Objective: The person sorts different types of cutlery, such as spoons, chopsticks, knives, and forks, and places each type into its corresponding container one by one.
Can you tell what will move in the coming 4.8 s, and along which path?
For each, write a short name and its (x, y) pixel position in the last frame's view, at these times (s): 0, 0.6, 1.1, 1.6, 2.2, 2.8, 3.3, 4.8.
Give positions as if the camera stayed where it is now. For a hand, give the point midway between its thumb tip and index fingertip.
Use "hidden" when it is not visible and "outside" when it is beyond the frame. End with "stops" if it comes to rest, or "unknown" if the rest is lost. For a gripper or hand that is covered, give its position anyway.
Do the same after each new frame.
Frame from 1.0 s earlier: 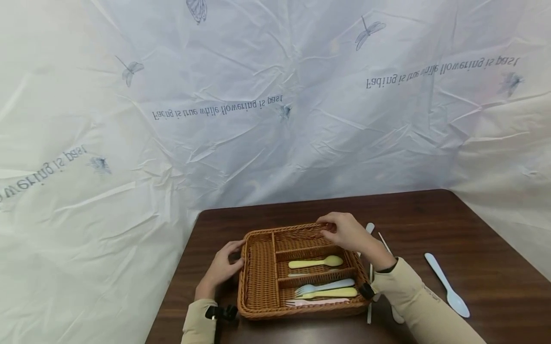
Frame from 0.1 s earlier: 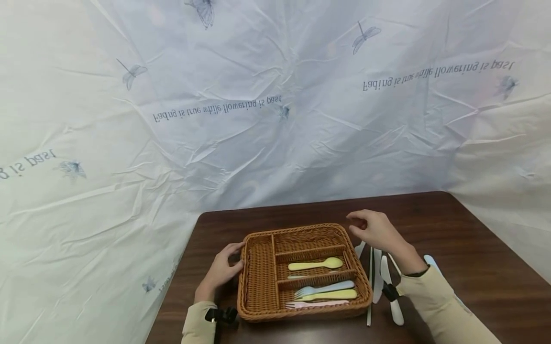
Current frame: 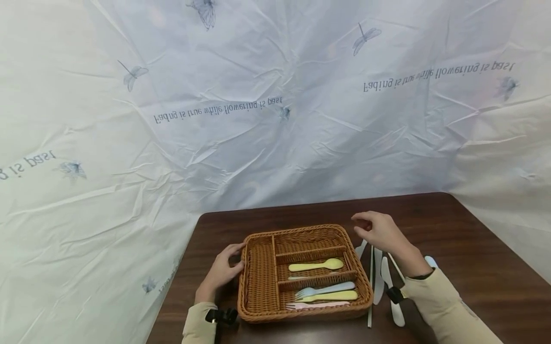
light blue plastic spoon: (444, 283) (444, 283) (444, 283) (444, 283) (444, 283) (444, 283) (446, 287) (431, 274)
right hand: (358, 226) (384, 228) (403, 236) (416, 242) (427, 250) (430, 257) (433, 264) (418, 252)

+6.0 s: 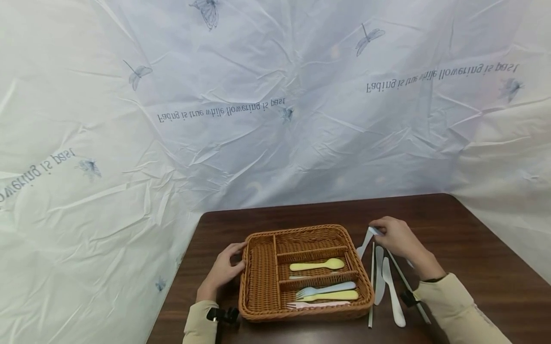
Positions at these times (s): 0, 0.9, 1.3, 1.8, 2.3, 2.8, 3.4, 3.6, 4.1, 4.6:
light blue plastic spoon: (393, 247) (366, 242) (354, 241) (341, 240) (334, 241) (329, 243) (319, 271) stops
right hand: (377, 232) (347, 232) (334, 232) (321, 234) (312, 239) (306, 243) (303, 246) (304, 246) (312, 240) (326, 233)

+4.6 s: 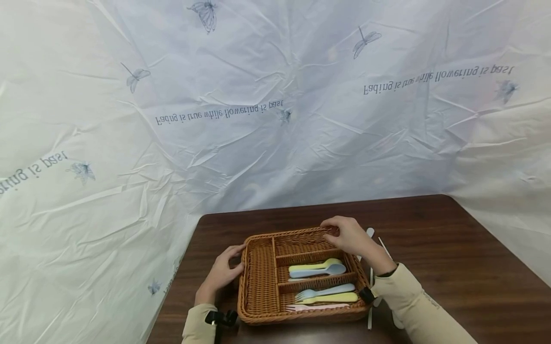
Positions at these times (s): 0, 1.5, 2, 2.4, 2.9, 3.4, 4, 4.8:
right hand: (325, 234) (353, 227) (357, 228) (360, 230) (363, 234) (362, 235) (362, 237) (364, 239)

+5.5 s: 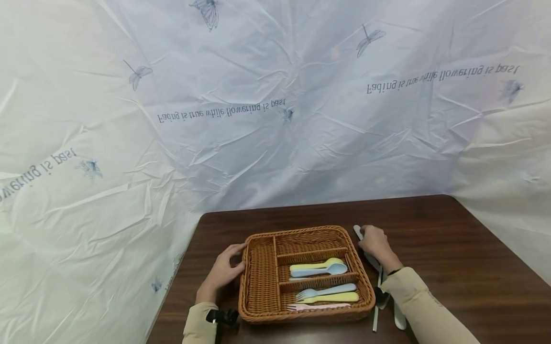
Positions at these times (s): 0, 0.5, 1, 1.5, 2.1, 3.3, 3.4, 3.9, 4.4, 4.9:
white plastic knife: (368, 249) (368, 240) (366, 232) (362, 227) (352, 226) (335, 224) (334, 225) (329, 226) (324, 228) (320, 231)
right hand: (364, 238) (364, 233) (360, 228) (355, 225) (344, 223) (325, 224) (324, 225) (319, 227) (314, 229) (309, 232)

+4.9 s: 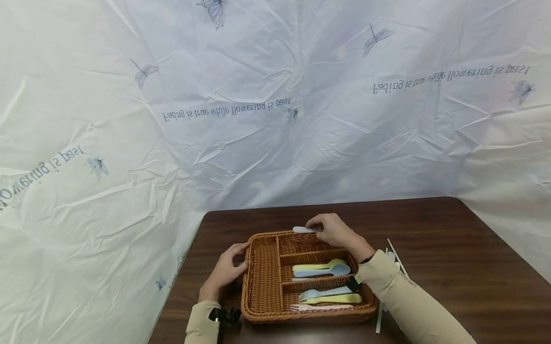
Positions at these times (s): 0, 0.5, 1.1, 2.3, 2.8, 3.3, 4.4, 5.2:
right hand: (313, 232) (316, 230) (323, 229) (345, 230) (353, 232) (360, 235) (373, 246) (381, 256)

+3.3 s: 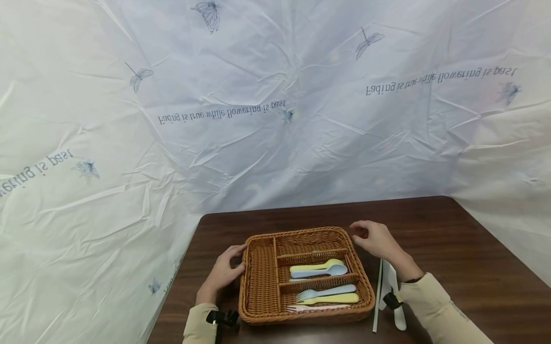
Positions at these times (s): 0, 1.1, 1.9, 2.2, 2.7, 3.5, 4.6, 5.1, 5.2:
white plastic knife: (385, 280) (385, 280) (385, 280) (385, 280) (385, 280) (386, 280) (396, 276) stops
right hand: (356, 235) (369, 246) (377, 256) (378, 258) (381, 262) (386, 262) stops

